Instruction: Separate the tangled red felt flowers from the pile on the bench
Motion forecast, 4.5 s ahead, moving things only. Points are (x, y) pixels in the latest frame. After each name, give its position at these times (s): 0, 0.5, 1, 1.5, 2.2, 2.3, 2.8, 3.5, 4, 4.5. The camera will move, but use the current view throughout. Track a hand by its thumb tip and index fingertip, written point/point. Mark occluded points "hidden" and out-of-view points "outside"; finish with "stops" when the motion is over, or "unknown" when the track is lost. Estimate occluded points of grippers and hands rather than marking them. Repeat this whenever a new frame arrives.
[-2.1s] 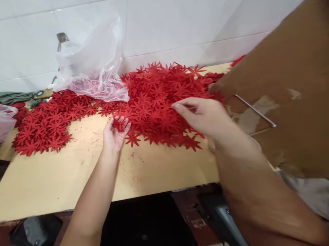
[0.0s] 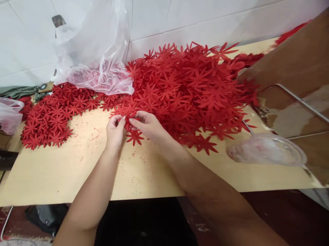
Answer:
bunch of red felt flowers: (127, 113) (129, 111) (129, 112) (126, 114) (129, 114) (128, 113) (134, 115) (132, 112) (135, 111) (132, 112)
left hand: (126, 116)/(123, 118) (131, 117)/(130, 116) (131, 118)/(132, 117) (130, 118)/(132, 117) (130, 118)/(131, 119) (130, 118)/(131, 120) (132, 122)/(133, 125) (126, 119)/(126, 122) (126, 116)/(125, 121) (126, 117)/(124, 116)
right hand: (125, 121)/(129, 118) (128, 117)/(133, 122) (135, 116)/(136, 111) (134, 120)/(127, 119) (134, 115)/(136, 116) (135, 114)/(137, 115) (160, 97)/(161, 105) (149, 101)/(149, 104) (149, 103)/(152, 106) (142, 105)/(141, 113)

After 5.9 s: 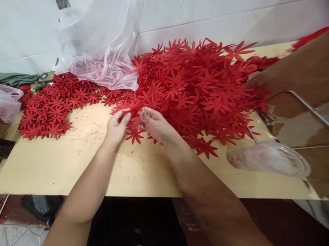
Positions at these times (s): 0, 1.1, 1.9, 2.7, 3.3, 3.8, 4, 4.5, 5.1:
bunch of red felt flowers: (133, 109) (132, 109) (126, 112) (131, 108) (132, 109) (127, 112) (127, 111) (131, 111) (130, 109)
left hand: (132, 113)/(132, 112) (125, 109)/(129, 113) (117, 109)/(117, 112) (134, 113)/(130, 115) (131, 112)/(125, 113) (118, 108)/(115, 114) (114, 106)/(110, 112) (122, 108)/(118, 108) (124, 109)/(118, 111)
right hand: (140, 111)/(139, 118) (136, 109)/(140, 113) (127, 119)/(133, 119) (131, 113)/(138, 122) (131, 117)/(137, 115) (132, 117)/(140, 116) (139, 110)/(145, 110) (137, 107)/(142, 115) (132, 116)/(137, 116)

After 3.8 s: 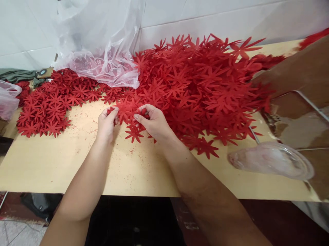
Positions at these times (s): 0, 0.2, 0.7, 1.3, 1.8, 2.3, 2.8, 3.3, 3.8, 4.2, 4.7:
left hand: (118, 106)/(114, 112) (114, 104)/(110, 110) (122, 106)/(118, 106) (123, 107)/(118, 109) (136, 115)/(128, 117) (116, 108)/(111, 113) (136, 112)/(131, 114) (118, 109)/(114, 113) (127, 108)/(123, 107) (130, 111)/(126, 115) (120, 104)/(115, 113)
right hand: (132, 115)/(140, 115) (139, 108)/(146, 108) (137, 106)/(142, 114) (132, 114)/(137, 114) (137, 105)/(139, 120) (133, 114)/(140, 113) (134, 107)/(140, 118) (126, 123)/(131, 120) (134, 108)/(139, 116) (128, 113)/(133, 120) (131, 111)/(139, 119)

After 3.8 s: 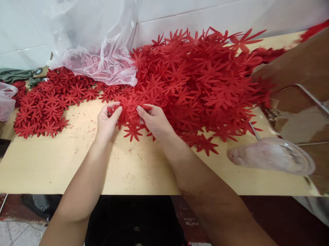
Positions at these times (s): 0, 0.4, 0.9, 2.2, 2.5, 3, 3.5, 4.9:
left hand: (125, 106)/(121, 105) (128, 110)/(124, 113) (117, 103)/(112, 111) (114, 107)/(109, 112) (109, 106)/(102, 108) (120, 105)/(114, 108) (129, 112)/(123, 108) (122, 106)/(119, 107)
right hand: (131, 106)/(138, 114) (125, 111)/(131, 118) (129, 109)/(138, 117) (131, 110)/(138, 110) (142, 99)/(150, 108) (135, 108)/(141, 107) (134, 106)/(140, 112) (128, 118)/(130, 110)

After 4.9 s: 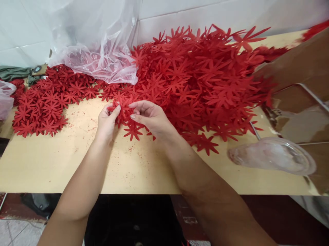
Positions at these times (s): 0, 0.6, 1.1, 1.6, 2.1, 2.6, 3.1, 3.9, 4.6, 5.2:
bunch of red felt flowers: (124, 107) (124, 109) (117, 109) (122, 106) (120, 105) (129, 106) (122, 107) (134, 107) (127, 108) (132, 104)
left hand: (122, 105)/(119, 106) (112, 106)/(110, 107) (114, 102)/(113, 107) (123, 109)/(123, 104) (127, 107)/(125, 111) (128, 110)/(126, 114) (131, 108)/(129, 120) (127, 109)/(130, 110) (128, 107)/(124, 115) (122, 108)/(122, 103)
right hand: (128, 117)/(130, 109) (106, 137)/(100, 130) (114, 123)/(113, 104) (125, 113)/(126, 105) (121, 116)/(122, 110) (143, 101)/(148, 96) (125, 113)/(128, 113) (149, 94)/(152, 109) (127, 112)/(131, 113) (141, 101)/(147, 106)

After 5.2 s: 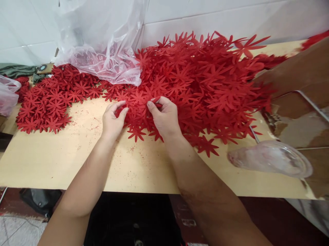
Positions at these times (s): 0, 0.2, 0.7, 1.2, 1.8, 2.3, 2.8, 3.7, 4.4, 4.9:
bunch of red felt flowers: (137, 104) (136, 104) (131, 108) (136, 107) (136, 108) (133, 106) (131, 107) (131, 107) (127, 109) (131, 108)
left hand: (127, 108)/(126, 102) (134, 108)/(133, 104) (123, 103)/(122, 107) (129, 105)/(126, 109) (131, 104)/(129, 116) (135, 106)/(132, 115) (144, 113)/(139, 112) (139, 110)/(134, 108) (126, 105)/(125, 108) (134, 110)/(130, 106)
right hand: (146, 101)/(151, 107) (137, 105)/(150, 115) (133, 112)/(140, 113) (150, 96)/(154, 113) (148, 98)/(153, 114) (141, 104)/(146, 109) (141, 104)/(147, 107) (141, 103)/(145, 109) (129, 122)/(136, 119) (143, 101)/(150, 115)

